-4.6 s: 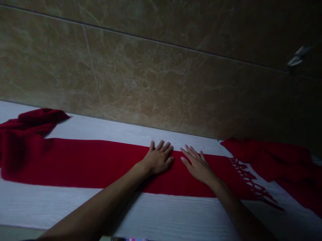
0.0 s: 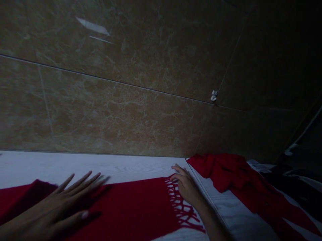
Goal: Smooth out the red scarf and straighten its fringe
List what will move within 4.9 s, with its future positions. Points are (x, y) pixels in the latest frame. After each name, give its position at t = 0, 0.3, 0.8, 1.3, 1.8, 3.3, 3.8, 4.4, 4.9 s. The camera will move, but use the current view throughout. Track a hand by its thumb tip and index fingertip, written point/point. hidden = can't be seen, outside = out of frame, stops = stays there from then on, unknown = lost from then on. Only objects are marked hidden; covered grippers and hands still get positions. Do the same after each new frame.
long red fringed scarf: (101, 213) (60, 221) (47, 231) (54, 231) (81, 215) (82, 213) (82, 213) (83, 212) (85, 212)
left hand: (87, 213)/(102, 186) (149, 177)/(152, 166) unknown
right hand: (182, 183)/(171, 181) (179, 184)/(170, 186) (179, 184)/(171, 187) (183, 186)/(176, 190) (186, 188)/(173, 184) (193, 187)/(185, 190) (184, 192)/(174, 198) (182, 195)/(170, 201) (198, 198)/(186, 199)

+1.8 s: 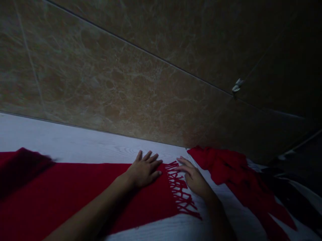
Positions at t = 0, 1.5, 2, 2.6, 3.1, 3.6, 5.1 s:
long red fringed scarf: (75, 191) (78, 189) (77, 189) (78, 188) (80, 188) stops
right hand: (187, 177)/(174, 172) (193, 177)/(185, 179) (185, 181)/(174, 186) (183, 184)/(170, 187) (198, 189)/(186, 187) (197, 192)/(187, 190) (206, 213)/(190, 206)

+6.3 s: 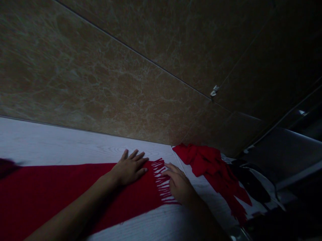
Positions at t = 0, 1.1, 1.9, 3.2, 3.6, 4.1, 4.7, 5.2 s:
right hand: (174, 185)/(160, 176) (171, 174)/(160, 172) (170, 174)/(159, 172) (166, 168)/(158, 170) (164, 166)/(154, 164) stops

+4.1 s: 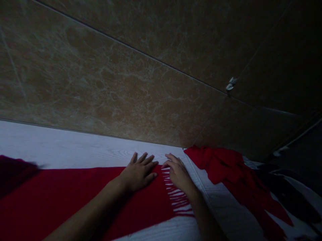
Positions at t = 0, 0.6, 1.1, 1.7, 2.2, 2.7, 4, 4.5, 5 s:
long red fringed scarf: (67, 194) (66, 196) (66, 196) (66, 195) (66, 195) (68, 196) (27, 211) (15, 203) (10, 203)
left hand: (157, 174)/(158, 163) (157, 175)/(158, 163) (157, 175)/(158, 163) (157, 175)/(158, 163) (157, 174)/(158, 163) (156, 174)/(157, 160) (12, 163)/(36, 146) unknown
right hand: (175, 171)/(163, 168) (175, 170)/(163, 168) (174, 170)/(162, 167) (182, 169)/(174, 167) (179, 166)/(170, 168) (154, 177)/(156, 160) (156, 187)/(153, 172) (172, 184)/(168, 171) (164, 180)/(163, 165)

